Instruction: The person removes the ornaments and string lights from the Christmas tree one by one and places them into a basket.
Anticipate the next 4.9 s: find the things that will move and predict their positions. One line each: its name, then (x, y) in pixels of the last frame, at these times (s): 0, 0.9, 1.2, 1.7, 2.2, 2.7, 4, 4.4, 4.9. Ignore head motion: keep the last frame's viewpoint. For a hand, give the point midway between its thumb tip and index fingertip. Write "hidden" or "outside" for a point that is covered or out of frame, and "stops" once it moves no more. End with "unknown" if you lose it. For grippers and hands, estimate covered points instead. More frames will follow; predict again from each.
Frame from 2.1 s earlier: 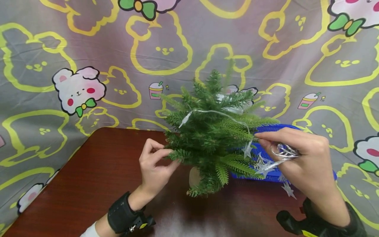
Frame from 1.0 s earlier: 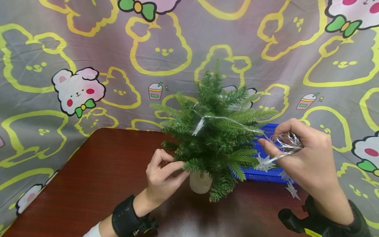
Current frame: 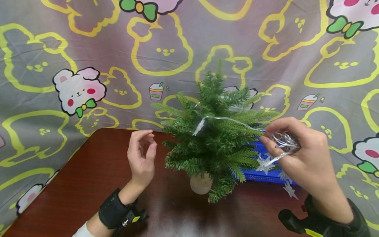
star string lights: (282, 146) (284, 145) (286, 139) (293, 134) (302, 132) (297, 130) (284, 133) (286, 133) (288, 133)
left hand: (153, 137) (173, 133) (174, 138) (176, 144) (180, 148) (182, 150) (190, 162) (179, 162) (156, 132)
right hand: (266, 136) (263, 129) (263, 126) (271, 128) (281, 127) (277, 125) (260, 128) (260, 131) (261, 133)

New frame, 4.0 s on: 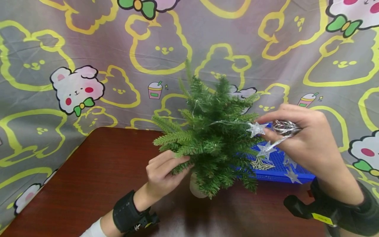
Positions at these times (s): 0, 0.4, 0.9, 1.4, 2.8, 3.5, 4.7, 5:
star string lights: (284, 132) (286, 132) (288, 132) (285, 128) (294, 130) (293, 131) (291, 130) (293, 134)
left hand: (190, 162) (179, 161) (155, 131) (168, 135) (173, 160) (162, 141) (173, 159) (176, 165)
right hand: (260, 127) (260, 130) (260, 132) (258, 122) (267, 123) (270, 129) (264, 121) (266, 130)

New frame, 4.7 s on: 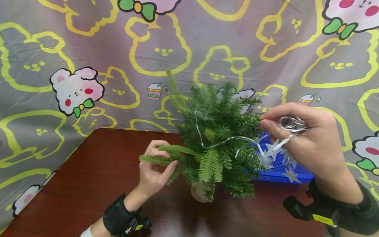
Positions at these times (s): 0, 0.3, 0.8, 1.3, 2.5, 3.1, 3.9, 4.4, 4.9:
small green Christmas tree: (214, 141) (216, 142) (218, 142) (218, 142) (217, 143) (217, 144) (218, 144) (220, 145) (221, 146)
star string lights: (289, 130) (291, 133) (289, 139) (281, 151) (303, 123) (245, 107) (242, 124) (244, 123) (244, 127)
left hand: (172, 159) (176, 165) (179, 168) (180, 168) (181, 173) (181, 173) (188, 182) (197, 189) (200, 192)
right hand: (263, 121) (264, 130) (265, 150) (263, 158) (277, 126) (222, 115) (242, 124) (247, 117) (247, 115)

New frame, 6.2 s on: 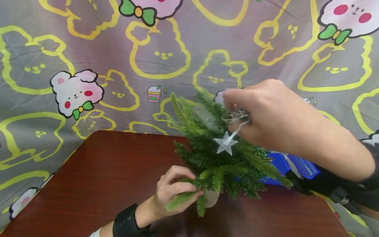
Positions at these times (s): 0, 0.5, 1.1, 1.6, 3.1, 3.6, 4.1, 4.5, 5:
star string lights: (236, 120) (223, 124) (222, 139) (212, 128) hidden hidden (312, 71) (306, 94) (289, 114)
right hand: (235, 119) (220, 119) (219, 144) (223, 115) unknown

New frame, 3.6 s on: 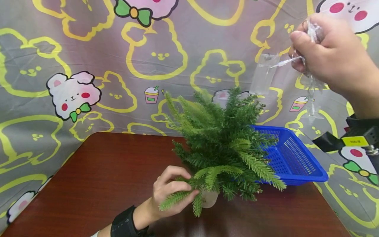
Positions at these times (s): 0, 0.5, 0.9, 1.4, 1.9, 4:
star string lights: hidden (309, 71) (304, 93) (288, 114) (278, 129) hidden

